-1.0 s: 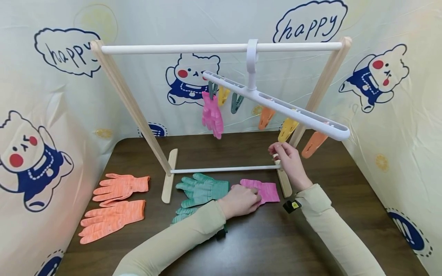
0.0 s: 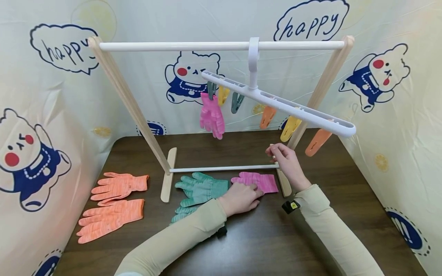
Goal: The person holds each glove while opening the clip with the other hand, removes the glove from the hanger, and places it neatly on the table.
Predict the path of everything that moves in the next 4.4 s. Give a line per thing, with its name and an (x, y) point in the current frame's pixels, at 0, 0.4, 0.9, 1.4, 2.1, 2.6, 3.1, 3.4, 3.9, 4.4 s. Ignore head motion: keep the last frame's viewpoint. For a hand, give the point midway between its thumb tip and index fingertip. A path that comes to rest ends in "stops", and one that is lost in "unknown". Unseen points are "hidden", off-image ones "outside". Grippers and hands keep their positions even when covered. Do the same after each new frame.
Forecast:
pink glove: (212, 116) (212, 116) (212, 116) (212, 116) (212, 116) (212, 116) (212, 116) (212, 116) (211, 118) (215, 125)
left hand: (253, 199) (252, 197) (245, 189) (231, 172) (201, 136) (200, 136) (197, 134) (196, 126) (198, 111) (196, 117)
right hand: (263, 148) (261, 149) (258, 149) (255, 147) (256, 147) (248, 142) (232, 130) (227, 124) (232, 124) (225, 121)

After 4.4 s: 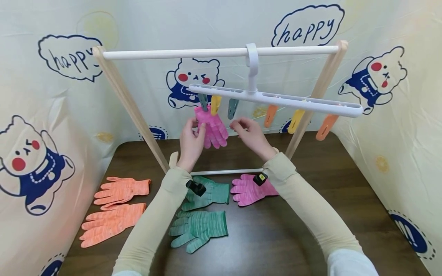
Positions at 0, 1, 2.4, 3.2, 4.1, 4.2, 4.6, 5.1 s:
pink glove: (211, 126) (212, 132) (212, 134) (212, 140) (214, 146) (214, 146) (218, 155) (227, 168)
left hand: (196, 121) (197, 129) (198, 132) (199, 139) (202, 144) (202, 146) (205, 155) (215, 168)
right hand: (225, 124) (194, 109) (194, 100) (194, 101) (206, 116) (210, 122) (232, 141) (249, 149)

